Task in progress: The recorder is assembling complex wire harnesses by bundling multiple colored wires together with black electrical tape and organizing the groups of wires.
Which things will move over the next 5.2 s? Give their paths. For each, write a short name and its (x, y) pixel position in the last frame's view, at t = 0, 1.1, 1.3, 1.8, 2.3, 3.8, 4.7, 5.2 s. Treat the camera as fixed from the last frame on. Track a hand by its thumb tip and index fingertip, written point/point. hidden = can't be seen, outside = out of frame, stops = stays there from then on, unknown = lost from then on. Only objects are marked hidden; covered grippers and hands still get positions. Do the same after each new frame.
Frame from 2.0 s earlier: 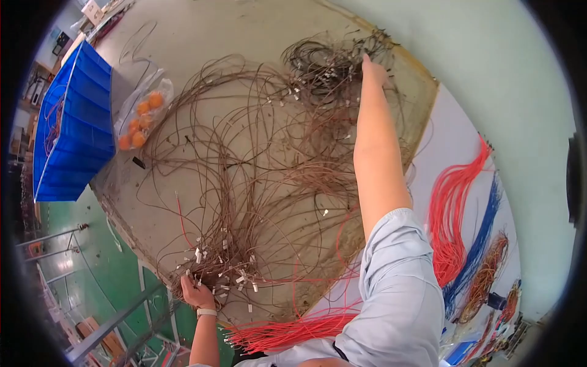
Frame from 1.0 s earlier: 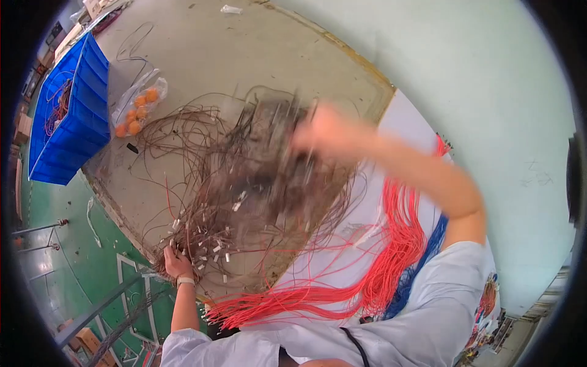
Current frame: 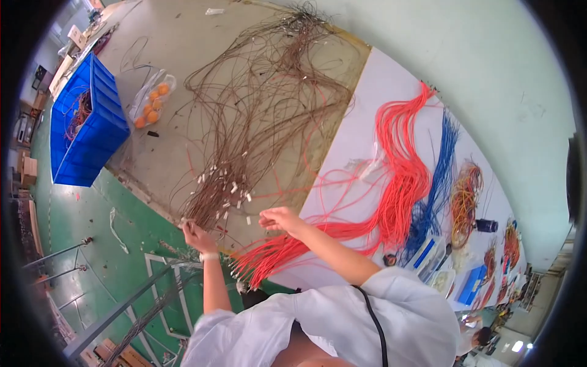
multicolored wire harness with white connectors: hidden outside outside outside (231, 340) (249, 356) outside outside
right hand: (265, 211)/(260, 216) (348, 118)/(348, 123) (341, 107)/(344, 112) (331, 292)/(333, 285) (276, 348)/(277, 348) (291, 332)/(281, 329) outside outside

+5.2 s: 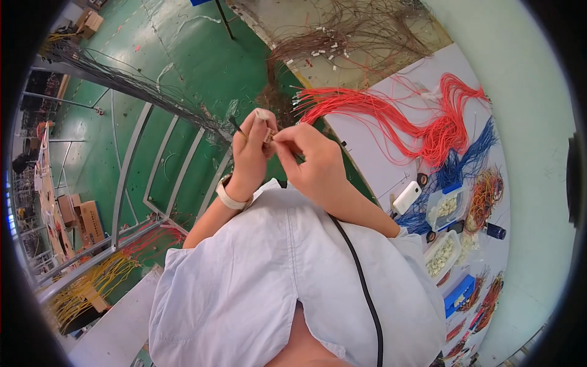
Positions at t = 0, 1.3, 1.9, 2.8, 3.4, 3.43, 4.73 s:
multicolored wire harness with white connectors: (266, 138) (351, 134) (410, 143) (277, 166) (260, 145) (262, 144) (320, 134)
white connector housing: hidden hidden hidden (291, 164) (279, 138) (282, 137) (339, 130)
left hand: (262, 117)/(273, 127) (364, 122)/(361, 123) (416, 135)/(408, 139) (291, 163)/(290, 163) (272, 139)/(271, 140) (276, 138)/(275, 139) (335, 127)/(335, 131)
right hand: (281, 145)/(284, 141) (350, 156)/(337, 151) (436, 203)/(440, 204) (306, 137)/(303, 142) (311, 123)/(312, 122) (310, 122)/(310, 121) (355, 143)/(356, 138)

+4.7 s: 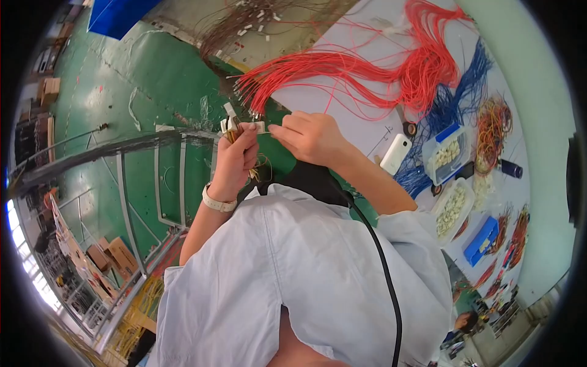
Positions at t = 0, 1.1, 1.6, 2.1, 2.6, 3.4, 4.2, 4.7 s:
multicolored wire harness with white connectors: (237, 142) (341, 123) (341, 111) (309, 176) (302, 103) (302, 110) (317, 115) (295, 96)
white connector housing: (258, 128) (355, 123) (365, 86) hidden hidden (324, 107) (340, 111) (320, 85)
single red wire: (330, 99) (373, 132) (355, 139) (337, 146) (341, 134) (352, 104) (361, 108) (340, 97)
single blue wire: hidden (400, 188) (368, 156) (354, 164) (325, 130) hidden hidden (324, 136)
left hand: (252, 126)/(254, 131) (354, 120)/(355, 124) (361, 77)/(368, 85) (307, 181)/(308, 182) (318, 73)/(324, 84) (319, 98)/(324, 107) (332, 103)/(343, 110) (313, 81)/(322, 85)
right hand: (282, 135)/(279, 130) (420, 189)/(414, 194) (363, 207)/(359, 213) (384, 157)/(379, 150) (324, 206)/(325, 214) (394, 171)/(376, 110) (360, 78)/(360, 68) (360, 92)/(352, 82)

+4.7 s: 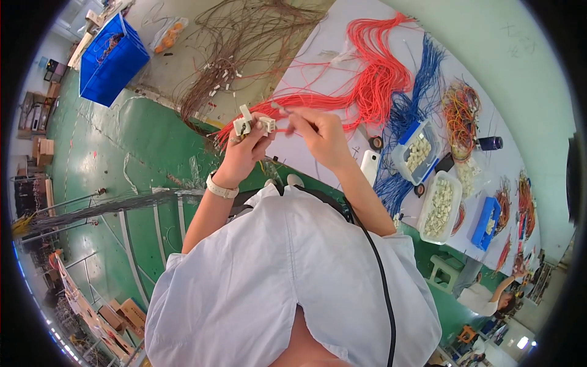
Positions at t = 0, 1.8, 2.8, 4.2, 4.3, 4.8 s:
multicolored wire harness with white connectors: (251, 138) (250, 141) (183, 142) (221, 130) (260, 131) (263, 142)
white connector housing: (268, 125) (260, 117) (177, 117) hidden hidden (276, 129)
single red wire: (283, 130) (285, 115) (220, 106) hidden hidden hidden
single blue wire: (280, 163) (297, 131) (216, 134) (294, 152) (299, 153) (296, 160)
left hand: (262, 124)/(269, 125) (252, 115)/(271, 111) (175, 117)/(186, 117) (225, 114)/(230, 125) (263, 123)/(270, 129) (273, 123)/(273, 134)
right hand: (295, 122)/(289, 116) (265, 140)/(266, 136) (373, 172)/(374, 180) (378, 183)/(377, 181) (316, 170)/(319, 168) (350, 137)/(354, 137)

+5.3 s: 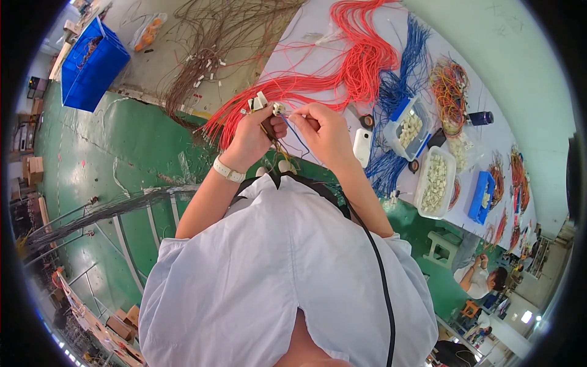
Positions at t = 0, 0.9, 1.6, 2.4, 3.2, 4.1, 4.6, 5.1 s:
multicolored wire harness with white connectors: (266, 127) (264, 124) (266, 129) (261, 124) (267, 113) (277, 121) (283, 114) (286, 120)
white connector housing: (278, 109) (278, 106) (278, 112) (281, 108) (284, 93) (297, 109) (301, 101) (303, 103)
single blue wire: (301, 140) (289, 119) (289, 124) (299, 119) (305, 109) (324, 141) (324, 125) (322, 123)
left hand: (271, 105)/(277, 110) (271, 100)/(277, 105) (270, 108)/(278, 112) (272, 102)/(287, 101) (274, 88)/(300, 92) (287, 99)/(299, 104) (293, 95)/(315, 100) (295, 96)/(314, 103)
right hand: (294, 119)/(299, 118) (289, 111)/(297, 114) (288, 120)/(294, 120) (265, 132)/(266, 125) (280, 120)/(275, 126) (284, 139)/(288, 132) (286, 133)/(292, 130) (299, 133)/(302, 131)

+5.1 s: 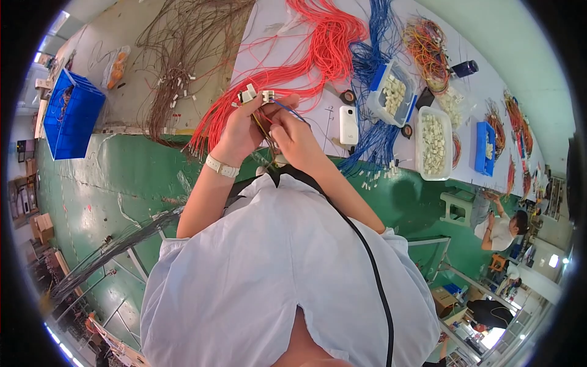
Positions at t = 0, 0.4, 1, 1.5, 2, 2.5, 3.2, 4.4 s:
multicolored wire harness with white connectors: (256, 117) (195, 114) (283, 119) (262, 126) (252, 133) (244, 142) (255, 124) (304, 97)
white connector housing: (269, 96) (281, 103) (297, 113) (276, 111) (268, 117) (258, 130) (266, 120) (316, 97)
single red wire: hidden (337, 134) (321, 147) (302, 161) (285, 175) (314, 165) (316, 161) (325, 115)
single blue wire: (293, 112) (220, 110) (255, 120) (298, 133) (286, 134) (262, 149) (268, 138) hidden
left hand: (259, 92)/(279, 93) (176, 89)/(181, 89) (293, 113)/(300, 116) (265, 104)/(276, 110) (260, 111)/(271, 117) (251, 130)/(255, 122) (267, 117)/(268, 120) (313, 91)/(316, 98)
right hand: (273, 127)/(277, 124) (399, 149)/(393, 151) (303, 125)/(311, 124) (295, 120)/(294, 116) (289, 122)/(291, 119) (281, 141)/(284, 138) (290, 137)/(293, 137) (332, 101)/(332, 98)

